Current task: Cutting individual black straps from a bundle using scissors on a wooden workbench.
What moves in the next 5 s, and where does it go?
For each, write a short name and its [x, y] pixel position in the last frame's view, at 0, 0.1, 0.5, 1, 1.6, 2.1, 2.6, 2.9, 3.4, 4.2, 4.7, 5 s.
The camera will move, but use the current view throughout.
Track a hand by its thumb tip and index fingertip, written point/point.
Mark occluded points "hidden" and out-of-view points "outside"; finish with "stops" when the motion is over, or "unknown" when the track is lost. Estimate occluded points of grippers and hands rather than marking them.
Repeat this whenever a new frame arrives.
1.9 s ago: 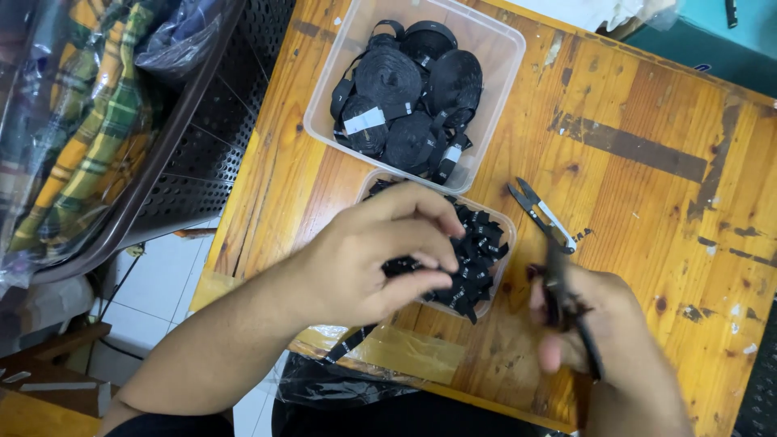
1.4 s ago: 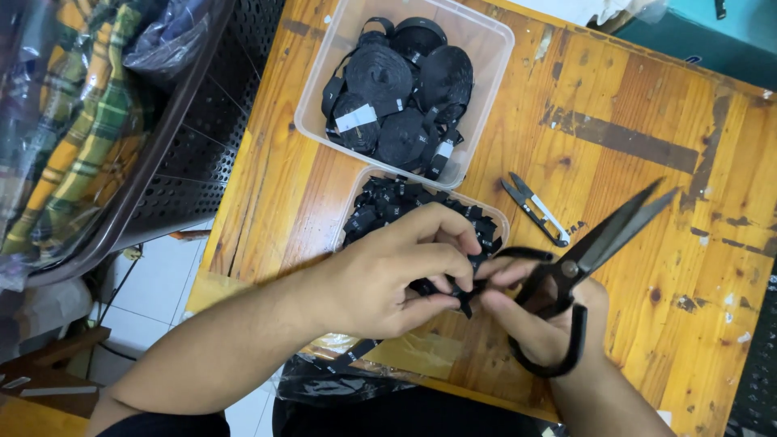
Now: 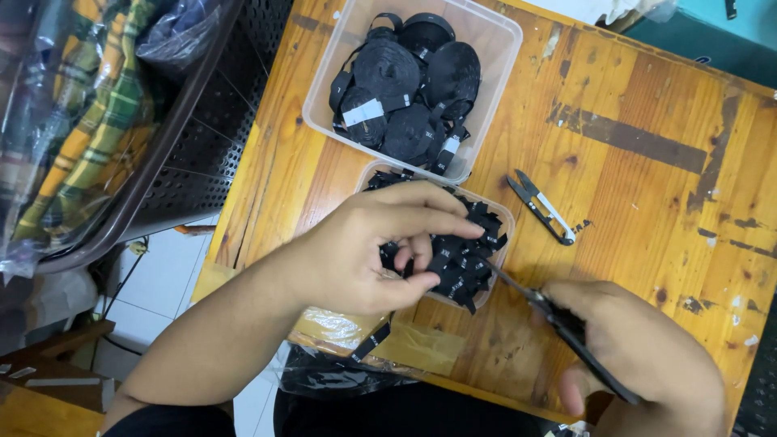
large black scissors: [549, 312] [546, 312] [539, 319] [530, 316] [538, 304] [568, 253] [609, 258] [629, 254] [533, 297] [531, 319] [526, 316] [521, 315]
long black printed strap: [380, 333] [380, 334] [379, 338] [379, 340] [383, 328] [394, 326] [476, 285] [459, 298] [358, 320] [374, 340] stops
left hand: [435, 275]/[476, 239] [436, 283]/[476, 244] [436, 294]/[479, 253] [432, 295]/[478, 255] [442, 264]/[462, 246] [451, 262]/[467, 246] [466, 304]/[485, 281] [470, 335]/[494, 304] [438, 251]/[460, 217] [441, 297]/[471, 255] stops
right hand: [561, 420]/[546, 330] [575, 410]/[547, 335] [552, 359]/[536, 341] [519, 387]/[562, 342] [531, 387]/[544, 327] [507, 284]/[521, 275] [508, 277]/[531, 263] [524, 269]/[548, 255] [526, 376]/[510, 295] [525, 347]/[530, 335] [510, 387]/[528, 334] [506, 380]/[537, 336]

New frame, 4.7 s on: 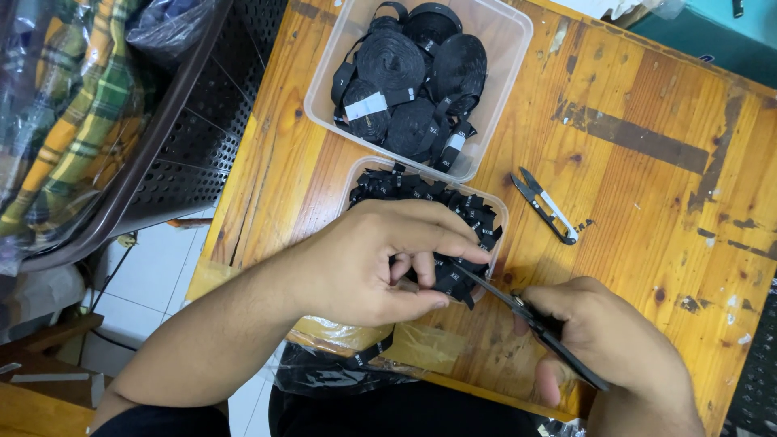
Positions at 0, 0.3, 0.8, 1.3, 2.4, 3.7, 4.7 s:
large black scissors: [531, 317] [526, 316] [544, 313] [544, 299] [547, 299] [526, 317] [529, 317]
long black printed strap: [381, 345] [383, 344] [375, 337] [376, 330] [378, 327] [378, 340] [378, 339]
left hand: [448, 302]/[483, 260] [445, 300]/[488, 258] [439, 272]/[473, 216] [451, 254]/[456, 243] [443, 260]/[474, 226] [435, 286]/[484, 241] [429, 277]/[489, 219]
right hand: [513, 388]/[532, 334] [510, 381]/[542, 337] [563, 386]/[536, 324] [530, 386]/[541, 315] [543, 386]/[550, 320] [543, 394]/[542, 339] [527, 398]/[546, 340]

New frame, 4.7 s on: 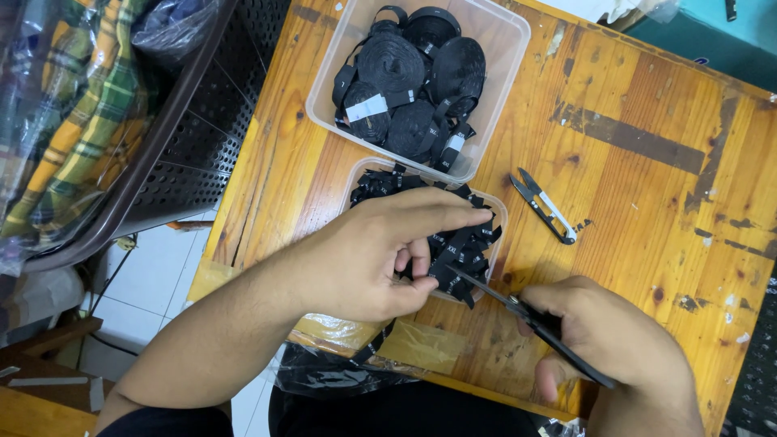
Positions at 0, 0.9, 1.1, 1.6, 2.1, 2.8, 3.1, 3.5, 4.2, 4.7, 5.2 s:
large black scissors: [528, 316] [538, 303] [539, 300] [536, 302] [535, 303] [534, 304] [542, 310] [537, 315] [530, 317] [535, 313] [565, 290]
left hand: [429, 275]/[488, 217] [431, 280]/[491, 227] [428, 280]/[493, 222] [426, 290]/[493, 229] [425, 292]/[493, 231] [424, 288]/[494, 233] [428, 274]/[488, 226] [435, 275]/[490, 249] [439, 281]/[489, 253] [439, 264]/[471, 230] [442, 257]/[460, 268]
right hand: [527, 395]/[545, 338] [556, 374]/[545, 322] [550, 365]/[537, 319] [535, 368]/[542, 321] [518, 368]/[544, 321] [521, 359]/[560, 326] [532, 395]/[528, 317] [552, 407]/[537, 335] [527, 412]/[540, 336] [534, 405]/[528, 328] [595, 367]/[538, 302]

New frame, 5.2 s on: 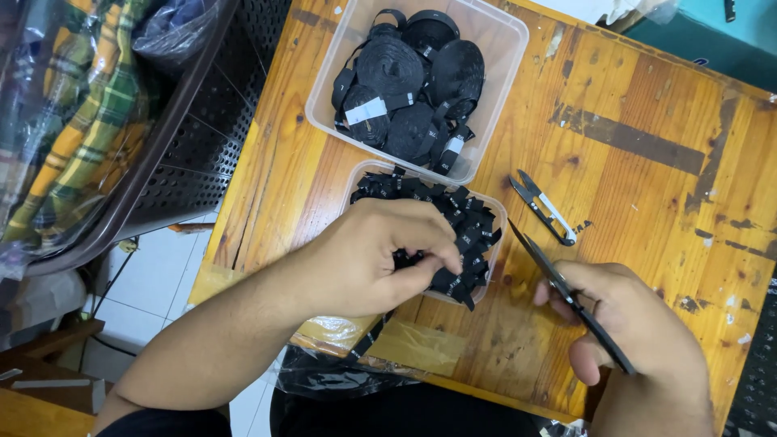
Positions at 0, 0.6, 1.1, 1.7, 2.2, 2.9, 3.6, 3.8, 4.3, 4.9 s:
large black scissors: [565, 291] [545, 308] [537, 316] [530, 313] [526, 312] [544, 297] [544, 307] [543, 309] [543, 315] [535, 317]
long black printed strap: [374, 331] [385, 340] [386, 342] [384, 345] [384, 346] [385, 341] [382, 332] [376, 332] stops
left hand: [442, 259]/[459, 270] [434, 282]/[480, 249] [431, 287]/[481, 252] [426, 288]/[485, 260] [426, 292]/[487, 260] [433, 277]/[483, 200] [443, 258]/[453, 234] [443, 249]/[461, 249] [443, 277]/[472, 242] [444, 284]/[474, 244]
right hand: [595, 369]/[538, 303] [541, 397]/[530, 324] [568, 390]/[532, 332] [524, 395]/[534, 334] [518, 382]/[538, 335] [552, 356]/[517, 298] [540, 375]/[528, 319] [538, 379]/[528, 320] [538, 411]/[545, 335] [544, 411]/[541, 339]

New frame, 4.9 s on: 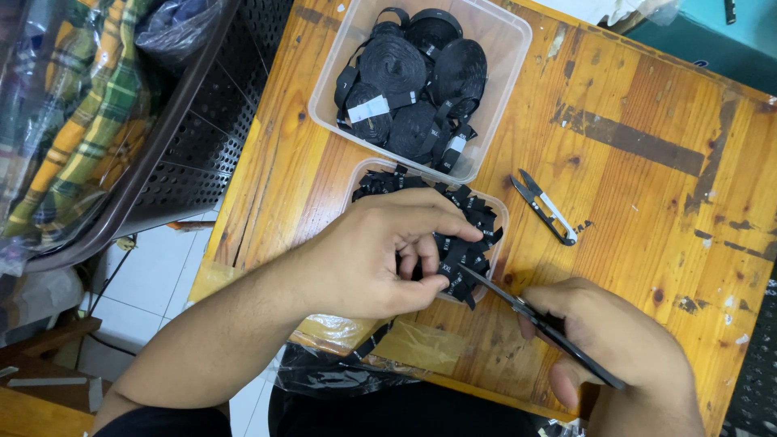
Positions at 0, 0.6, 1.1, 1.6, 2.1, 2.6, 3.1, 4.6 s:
large black scissors: [534, 317] [530, 316] [533, 310] [527, 313] [528, 309] [522, 312] [543, 304] [580, 262]
left hand: [445, 282]/[476, 243] [442, 283]/[478, 245] [442, 284]/[477, 247] [439, 282]/[477, 248] [440, 282]/[479, 249] [440, 284]/[478, 250] [437, 268]/[473, 220] [454, 283]/[497, 254]
right hand: [543, 410]/[540, 338] [551, 402]/[536, 335] [532, 387]/[534, 331] [536, 376]/[535, 335] [508, 361]/[540, 333] [516, 360]/[536, 342] [531, 389]/[556, 327] [538, 299]/[521, 271]

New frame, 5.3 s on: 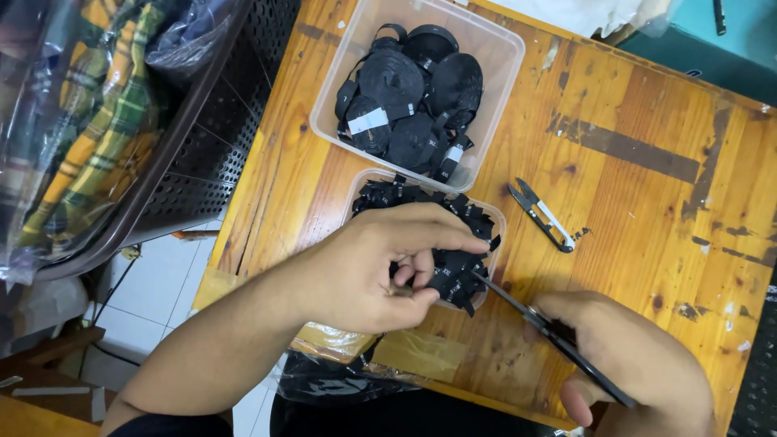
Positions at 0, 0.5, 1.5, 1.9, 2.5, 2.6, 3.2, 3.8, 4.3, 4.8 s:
large black scissors: [544, 325] [539, 330] [531, 325] [528, 324] [527, 325] [527, 325] [525, 325] stops
left hand: [431, 290]/[482, 254] [431, 298]/[486, 265] stops
right hand: [596, 405]/[541, 347] [552, 412]/[518, 340] [546, 405]/[539, 345] [533, 420]/[540, 345] [530, 418]/[536, 345] [525, 425]/[536, 345] [542, 397]/[533, 346] [516, 413]/[536, 348] [522, 403]/[533, 346] [516, 401]/[537, 345]

